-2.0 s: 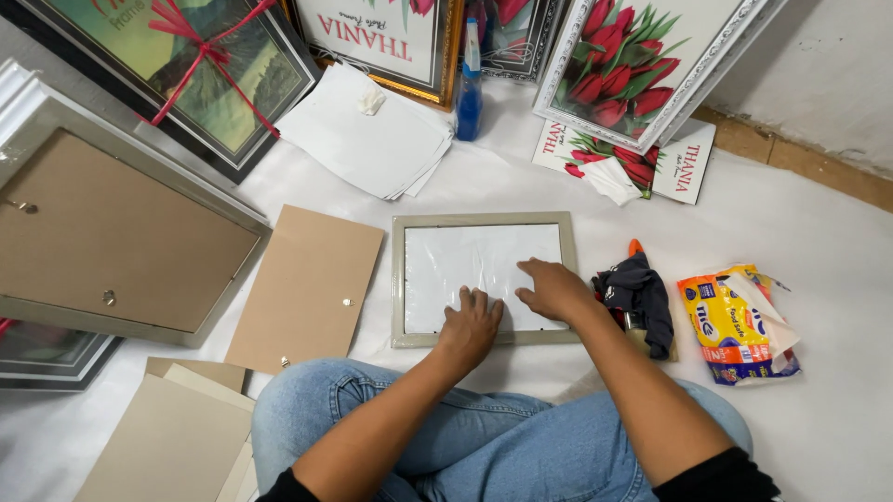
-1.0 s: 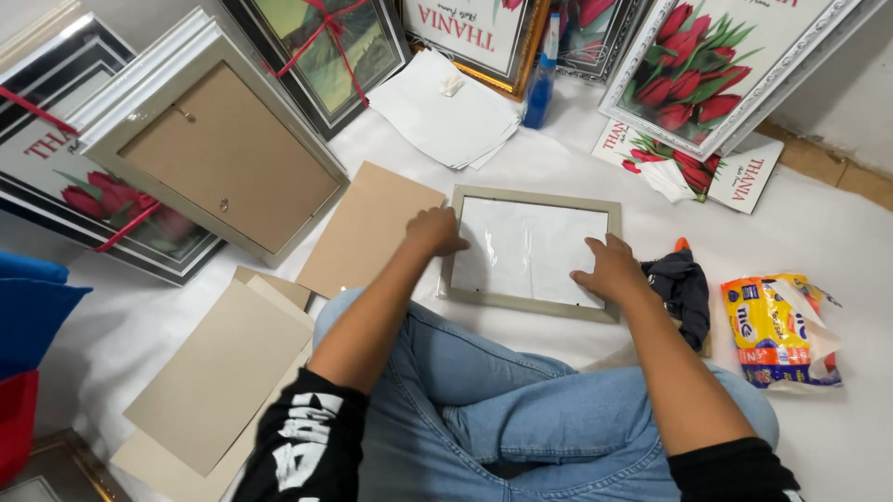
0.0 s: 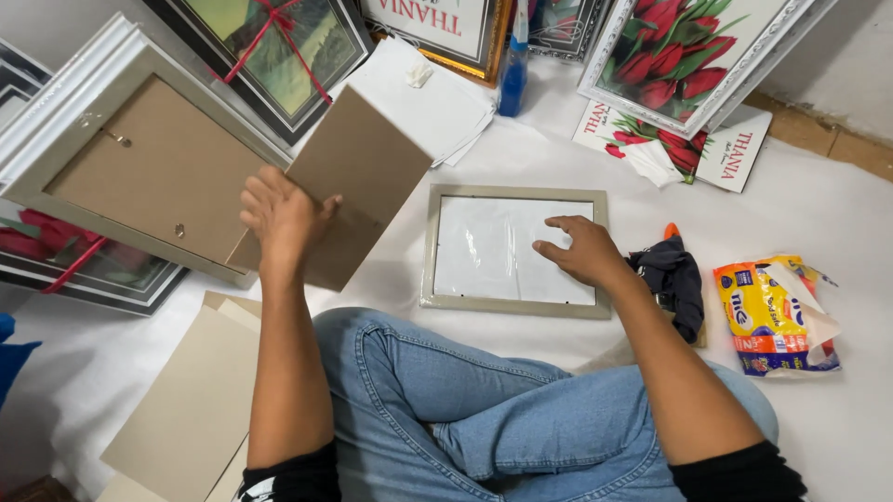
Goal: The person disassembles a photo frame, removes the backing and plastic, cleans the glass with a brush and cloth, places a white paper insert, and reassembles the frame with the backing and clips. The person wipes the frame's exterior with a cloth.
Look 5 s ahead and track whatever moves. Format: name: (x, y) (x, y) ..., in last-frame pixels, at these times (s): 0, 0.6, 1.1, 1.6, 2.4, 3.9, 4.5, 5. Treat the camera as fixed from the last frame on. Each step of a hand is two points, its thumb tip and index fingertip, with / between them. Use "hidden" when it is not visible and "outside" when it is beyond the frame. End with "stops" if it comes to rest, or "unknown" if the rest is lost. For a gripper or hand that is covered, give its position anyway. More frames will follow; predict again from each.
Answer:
grey-beige photo frame: (516, 250) (516, 250) (516, 250) (516, 250) (510, 237) (492, 234) (509, 241) (513, 232)
brown backing board: (339, 191) (496, 151) (527, 211) (516, 231) (512, 244) (488, 241) (510, 252) (513, 246)
left hand: (336, 197)/(274, 173) (485, 192)/(459, 203) (444, 203)/(441, 202) (442, 231)/(436, 231) (436, 245)/(431, 242) (415, 239)/(406, 238) (433, 242)/(425, 237) (432, 237)/(428, 234)
right hand: (541, 245)/(549, 222) (591, 217)/(585, 202) (606, 223)/(608, 210) (582, 240)/(611, 190) (574, 252)/(593, 199) unknown

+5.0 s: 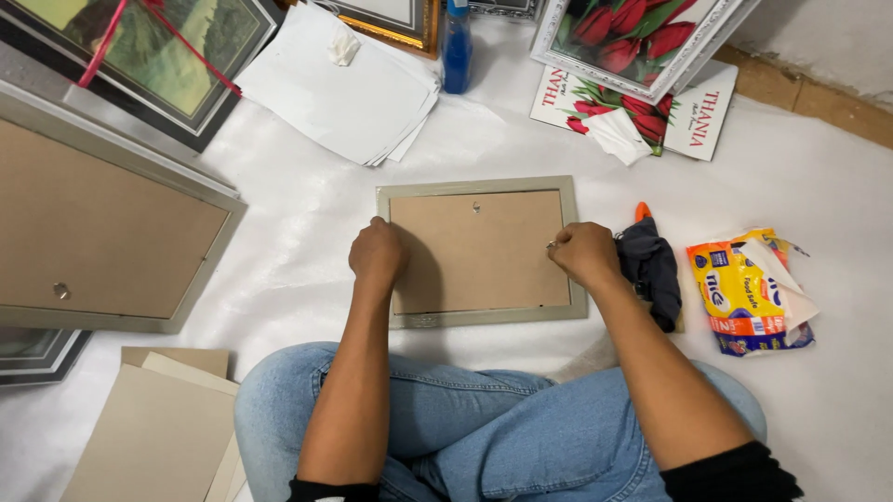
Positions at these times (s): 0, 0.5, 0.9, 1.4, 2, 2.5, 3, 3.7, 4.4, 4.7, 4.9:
grey-beige photo frame: (481, 251) (473, 263) (463, 275) (434, 287) (414, 293) (419, 291) (433, 280) (457, 277) (494, 252) (495, 248) (493, 258)
brown backing board: (480, 252) (477, 252) (478, 259) (464, 263) (454, 266) (454, 268) (466, 259) (480, 256) (486, 251) (486, 247) (486, 255)
left hand: (386, 244)/(382, 239) (358, 256)/(365, 252) (370, 253)/(372, 243) (369, 258)/(374, 248) (380, 259)/(381, 247) (381, 259)/(381, 245) (383, 261)/(382, 242) (396, 266)/(383, 250) (395, 254)/(387, 268) (399, 252)/(397, 265) (395, 243)/(381, 259)
right hand: (556, 255)/(558, 238) (535, 262)/(556, 241) (449, 296)/(471, 262) (381, 306)/(429, 246) (369, 309)/(421, 245) (368, 309)/(420, 246) (390, 292)/(431, 238) (544, 270)/(541, 235) (571, 245)/(576, 250) (563, 242)/(571, 248) (571, 241)/(580, 251)

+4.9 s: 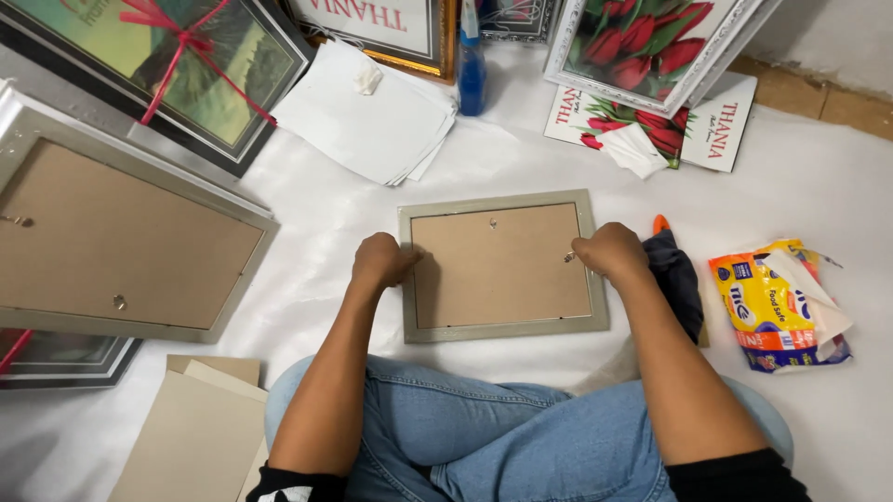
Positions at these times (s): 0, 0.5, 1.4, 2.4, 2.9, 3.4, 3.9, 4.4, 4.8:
grey-beige photo frame: (502, 265) (503, 260) (569, 231) (522, 226) (515, 231) (497, 230) (464, 235) (448, 224) (428, 219)
brown backing board: (501, 265) (502, 260) (563, 231) (512, 226) (505, 232) (485, 236) (453, 240) (437, 228) (417, 220)
dark printed cloth: (674, 280) (674, 280) (674, 280) (674, 280) (646, 268) (540, 235) (487, 205) (455, 147) (458, 145)
left hand: (413, 255)/(401, 271) (420, 253)/(402, 259) (473, 259)/(447, 238) (605, 229)/(518, 169) (578, 229)/(502, 164) (540, 233)/(477, 166) (502, 242)/(449, 172) (476, 242)/(433, 167) (453, 236)/(422, 155)
right hand: (585, 250)/(594, 259) (581, 243)/(596, 232) (677, 242)/(678, 155) (625, 196)/(573, 188) (655, 226)/(672, 220) (557, 254)/(545, 202) (486, 231)/(466, 210) (445, 176)/(439, 157) (451, 165)/(440, 161)

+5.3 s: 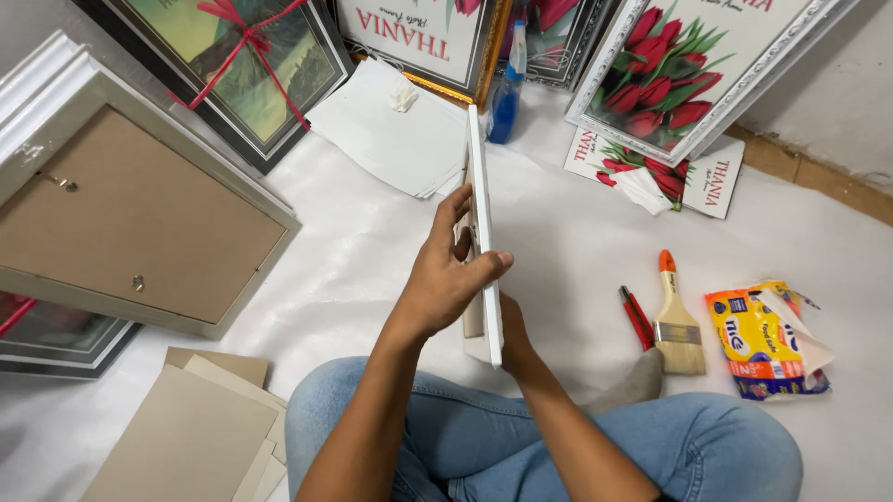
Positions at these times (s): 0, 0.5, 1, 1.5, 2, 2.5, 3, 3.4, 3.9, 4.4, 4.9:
grey-beige photo frame: (481, 240) (485, 254) (479, 252) (482, 252) (473, 252) (468, 248) (468, 245) (481, 253) (547, 261) (567, 284) (537, 273)
brown backing board: (470, 244) (474, 254) (476, 251) (478, 253) (468, 253) (467, 250) (468, 249) (478, 252) (537, 259) (563, 283) (533, 273)
dark printed cloth: (504, 242) (522, 336) (493, 165) (516, 157) (474, 378) (478, 378) (482, 377) (485, 377) (649, 278) (690, 317) (660, 322)
left hand: (508, 255)/(470, 187) (505, 274)/(476, 201) (512, 269)/(468, 201) (509, 267)/(468, 200) (499, 266)/(463, 193) (497, 262)/(459, 194) (493, 261)/(458, 194) (512, 266)/(471, 198) (554, 259)/(490, 217) (478, 278)/(461, 292) (459, 249)/(436, 256)
right hand: (478, 300)/(470, 296) (526, 352)/(502, 344) (483, 182)/(463, 179) (506, 197)/(499, 187) (484, 366)/(477, 331) (486, 281)/(477, 256) (473, 206)/(460, 200) (485, 344)/(473, 339) (665, 244)/(631, 242) (663, 297)/(670, 293) (633, 291)/(640, 288)

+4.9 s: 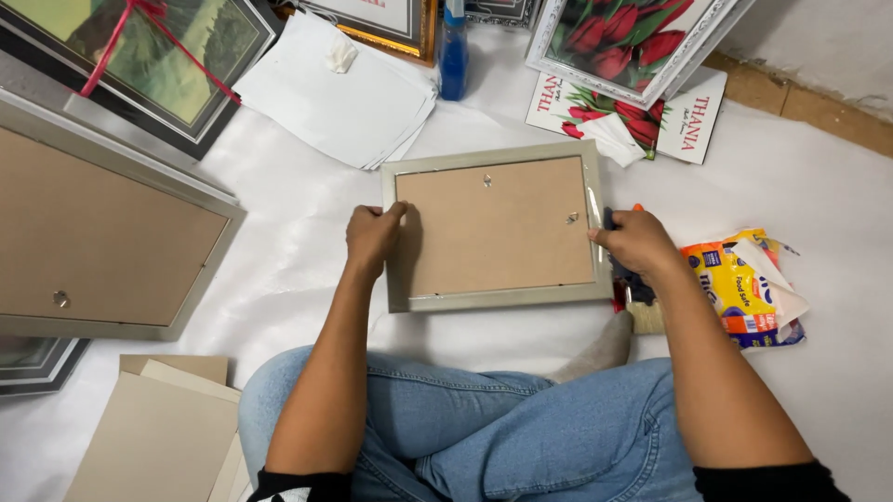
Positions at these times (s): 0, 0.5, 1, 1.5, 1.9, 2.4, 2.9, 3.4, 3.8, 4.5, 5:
grey-beige photo frame: (495, 227) (477, 236) (475, 236) (468, 235) (475, 231) (478, 227) (480, 229) (476, 230) (478, 233) (462, 238) (470, 234)
brown backing board: (494, 227) (477, 236) stops
dark printed cloth: (627, 265) (618, 247) (461, 252) (504, 240) (451, 233) (408, 213) (488, 250) (523, 204) (412, 224) (520, 207) (469, 253)
left hand: (406, 210)/(387, 220) (400, 228)/(372, 229) (461, 238)/(453, 246) (498, 276)/(507, 250) (451, 258)/(433, 235) (392, 228)/(394, 195) (474, 270)/(485, 238) (517, 230)/(529, 197) (412, 254)/(402, 219) (517, 231)/(524, 195) (447, 280)/(457, 247)
right hand: (596, 236)/(605, 232) (583, 224)/(590, 218) (525, 223)/(519, 202) (536, 255)/(533, 247) (521, 232)/(535, 234) (523, 249)/(530, 236) (523, 244)/(533, 238) (526, 196)/(550, 207) (521, 209)/(545, 214) (524, 241)/(535, 220) (538, 243)/(541, 212)

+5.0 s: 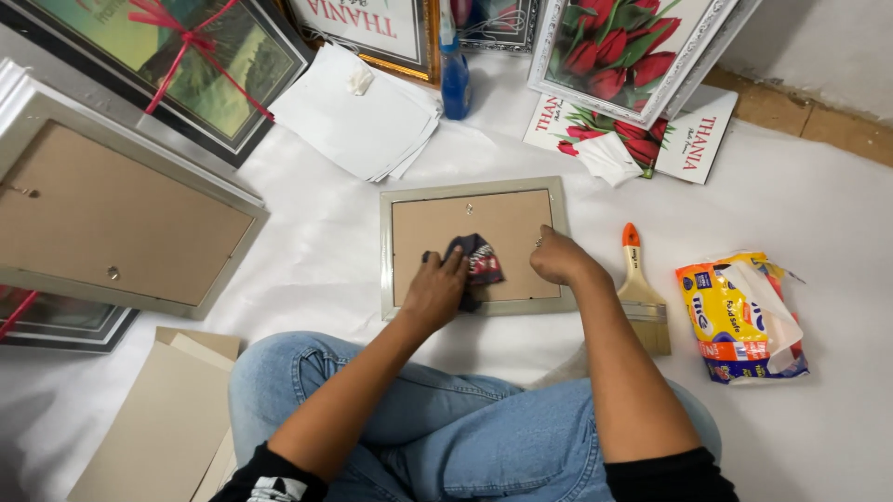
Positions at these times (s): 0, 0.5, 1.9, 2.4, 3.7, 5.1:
grey-beige photo frame: (477, 248) (478, 244) (477, 250) (470, 266) (476, 252) (480, 254)
dark printed cloth: (474, 266) (428, 234) (451, 267) (461, 263) (528, 212) (445, 264)
left hand: (452, 290)/(464, 260) (422, 245)/(416, 221) (446, 298)/(443, 261) (452, 290)/(448, 261) (528, 233)/(531, 216) (447, 283)/(441, 269)
right hand: (542, 260)/(549, 231) (535, 265)/(542, 233) (535, 256)/(540, 226) (468, 271)/(466, 240) (531, 248)/(552, 226) (529, 264)/(536, 234)

